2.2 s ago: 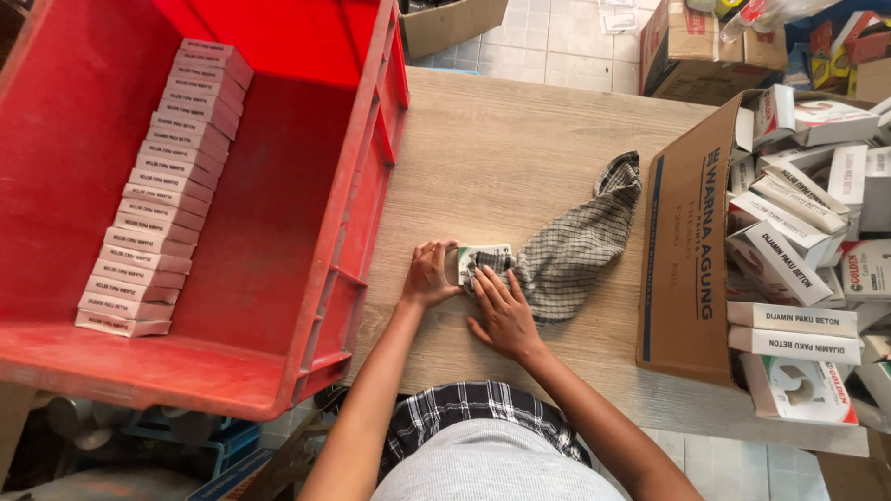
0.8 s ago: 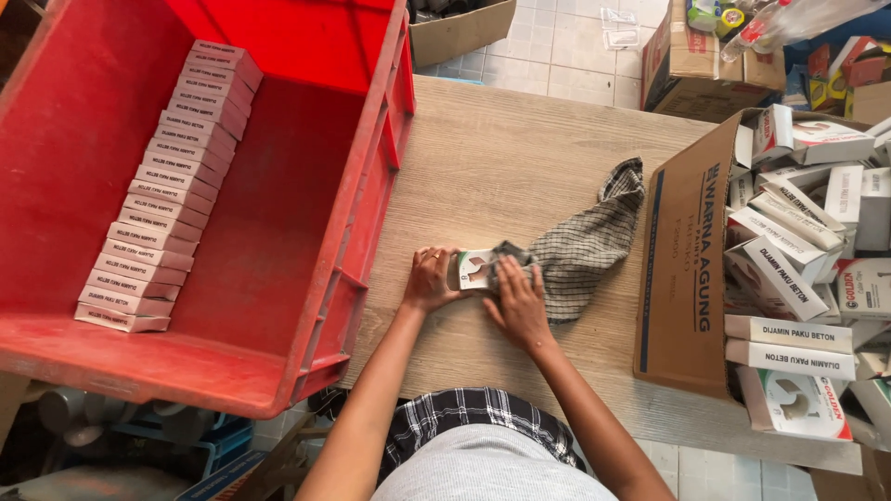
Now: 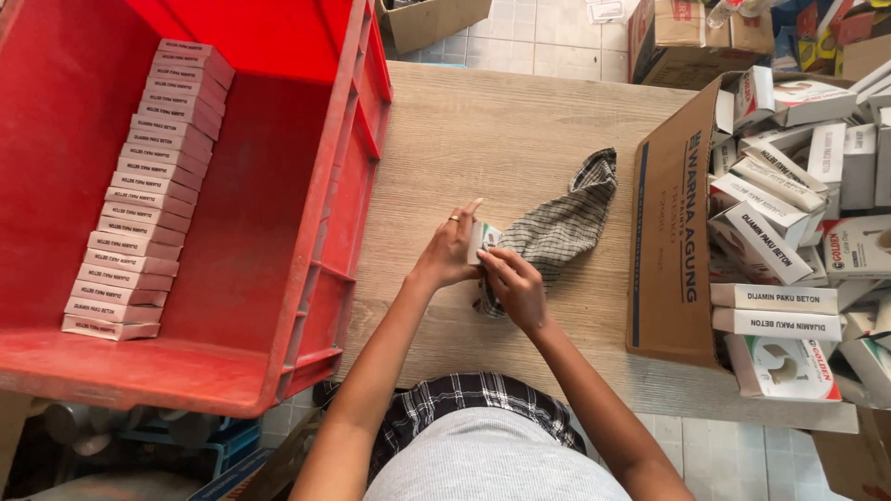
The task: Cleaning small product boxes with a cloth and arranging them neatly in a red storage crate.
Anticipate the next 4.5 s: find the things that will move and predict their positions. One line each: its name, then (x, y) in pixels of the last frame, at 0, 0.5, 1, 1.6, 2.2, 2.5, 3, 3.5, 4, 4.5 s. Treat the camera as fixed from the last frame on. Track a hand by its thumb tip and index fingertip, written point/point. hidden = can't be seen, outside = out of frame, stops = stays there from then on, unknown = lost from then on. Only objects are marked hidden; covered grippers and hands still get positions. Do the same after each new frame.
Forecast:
checkered cloth: (557, 230) (567, 227) (572, 226) (583, 227) (599, 239) (585, 247) stops
small white product box: (482, 244) (491, 247) (485, 250) (475, 262) (478, 258) (479, 258) (454, 212) (216, 43) (212, 58) (232, 74)
left hand: (477, 272)/(480, 203) (487, 269)/(497, 197) (481, 277)/(484, 202) (458, 289)/(456, 241) (469, 289)/(457, 241) (472, 273)/(436, 250) (436, 232)/(403, 208) (148, 61)/(130, 44) (124, 25)/(154, 45) (136, 26)/(177, 57)
right hand: (487, 263)/(478, 255) (499, 251)/(489, 243) (503, 228)/(490, 223) (518, 240)/(505, 236) (516, 279)/(519, 260) (509, 253)/(519, 238) (481, 234)/(500, 205) (231, 86)/(223, 25) (213, 74)/(229, 48) (226, 66)/(257, 74)

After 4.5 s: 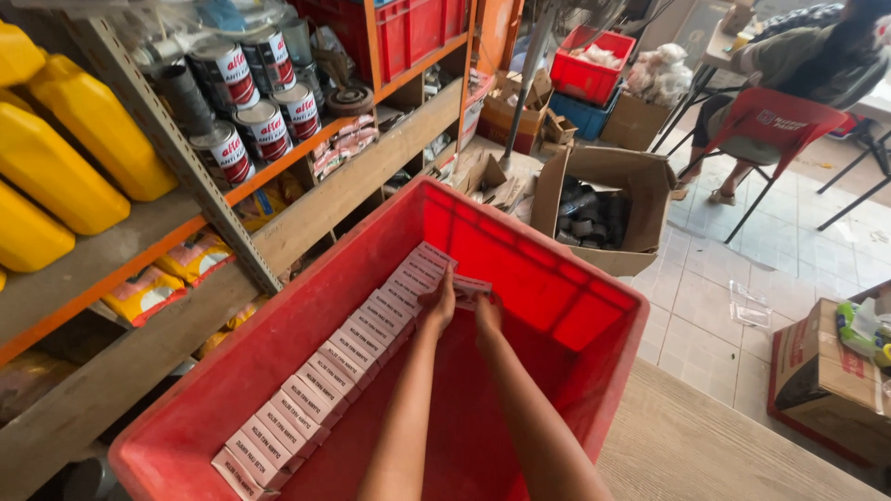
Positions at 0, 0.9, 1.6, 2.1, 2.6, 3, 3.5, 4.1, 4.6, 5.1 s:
left hand: (452, 263)/(448, 274) (454, 267)/(449, 274) (456, 275)/(451, 280) (426, 358)/(408, 339) (353, 428)/(343, 392) (337, 429)/(329, 402) outside outside outside outside
right hand: (473, 288)/(483, 294) (477, 302)/(495, 294) (480, 289)/(492, 294) (456, 298)/(475, 291) (452, 321)/(470, 280) (430, 344)/(431, 340) outside outside outside outside

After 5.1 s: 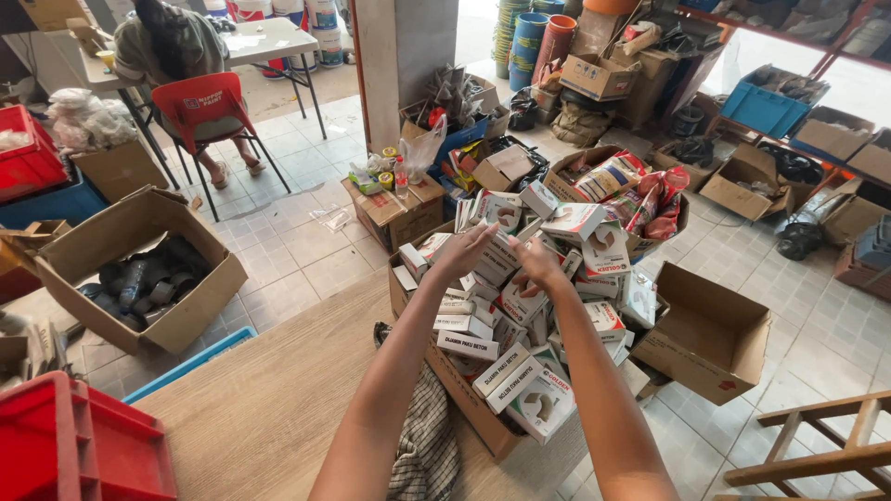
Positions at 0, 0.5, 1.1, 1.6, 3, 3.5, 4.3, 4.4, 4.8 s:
checkered cloth: (425, 434) (425, 434) (425, 434) (425, 434) (386, 416) (393, 412) (383, 414) (383, 414) (380, 421)
small white product box: (498, 250) (517, 216) (315, 411) (306, 494) (308, 500) outside outside stops
left hand: (498, 224)/(492, 226) (519, 275)/(497, 226) outside/(362, 473) outside/(269, 479) outside/(287, 479) outside/(288, 480) stops
right hand: (507, 237)/(529, 239) (541, 232)/(549, 220) (343, 383)/(344, 361) (314, 471)/(314, 449) outside (326, 492)/(313, 479) outside/(288, 485) outside outside

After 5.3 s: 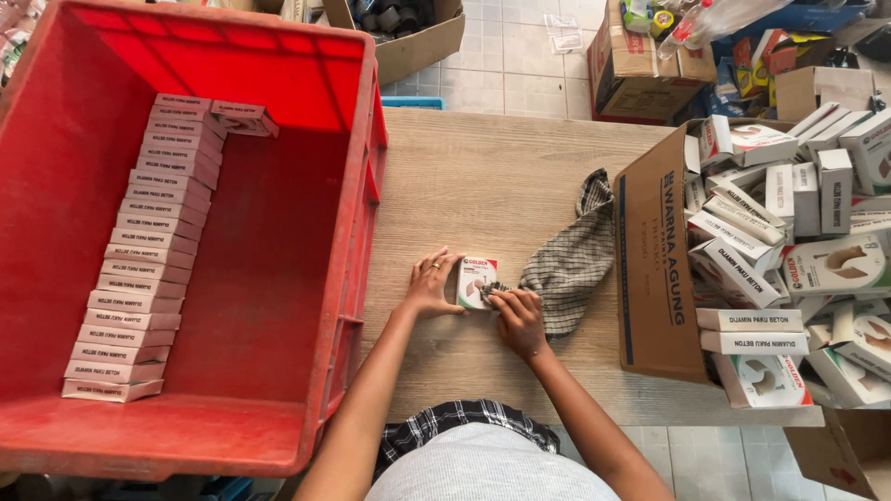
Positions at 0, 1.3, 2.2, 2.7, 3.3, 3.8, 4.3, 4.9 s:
left hand: (462, 316)/(464, 255) (464, 316)/(465, 256) (465, 314)/(457, 256) (462, 317)/(459, 254) (458, 314)/(460, 255) (462, 319)/(466, 258) (460, 325)/(469, 265) (482, 318)/(455, 273)
right hand: (501, 309)/(488, 296) (486, 309)/(483, 284) (473, 271)/(469, 252) (478, 260)/(473, 262) (459, 327)/(452, 299) (487, 283)/(502, 254) (491, 295)/(510, 262) (496, 289)/(506, 261)

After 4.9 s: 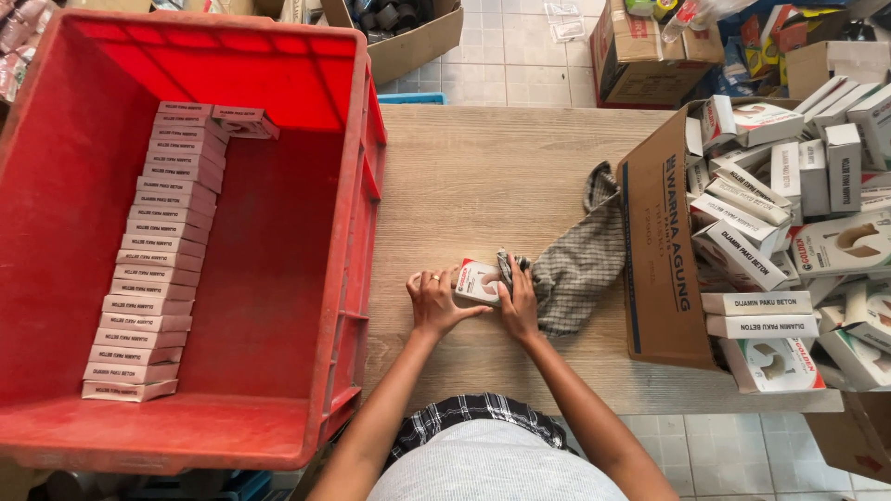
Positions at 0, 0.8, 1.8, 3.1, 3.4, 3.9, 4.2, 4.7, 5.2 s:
checkered cloth: (581, 262) (582, 259) (576, 265) (565, 276) (576, 268) (566, 274) (573, 269) (572, 265) (565, 264)
small white product box: (479, 283) (482, 278) (483, 274) (472, 266) stops
left hand: (485, 312)/(456, 267) (480, 300)/(468, 258) (486, 300)/(460, 272) (470, 296)/(454, 247) (478, 298)/(447, 267) (455, 285)/(455, 243) (456, 291)/(456, 250) (460, 294)/(456, 258) (457, 292)/(447, 252)
right hand: (498, 283)/(508, 254) (516, 272)/(527, 247) (508, 284)/(520, 256) (486, 317)/(494, 284) (499, 277)/(506, 251) (492, 303)/(497, 278) (494, 277)/(504, 252) (472, 282)/(473, 251) (461, 294)/(448, 272)

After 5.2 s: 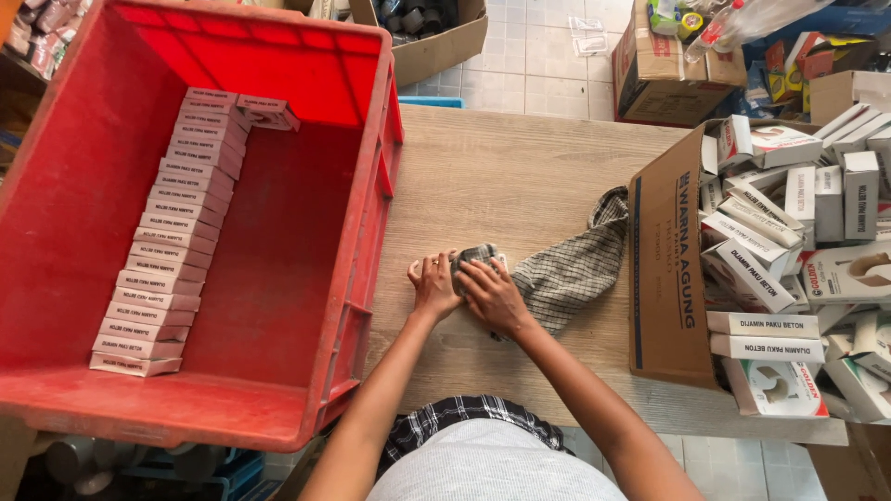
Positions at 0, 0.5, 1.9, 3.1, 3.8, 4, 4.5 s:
checkered cloth: (571, 273) (577, 270) (565, 275) (572, 278) (556, 287) (568, 279) (574, 273)
left hand: (462, 293)/(455, 253) (463, 301)/(451, 256) (469, 282)/(465, 272) (469, 308)/(458, 264) stops
right hand: (465, 295)/(454, 273) (487, 284)/(490, 253) (470, 288)/(466, 267) (490, 306)/(483, 281) (453, 320)/(451, 289) (478, 310)/(473, 285) (487, 293)/(484, 274)

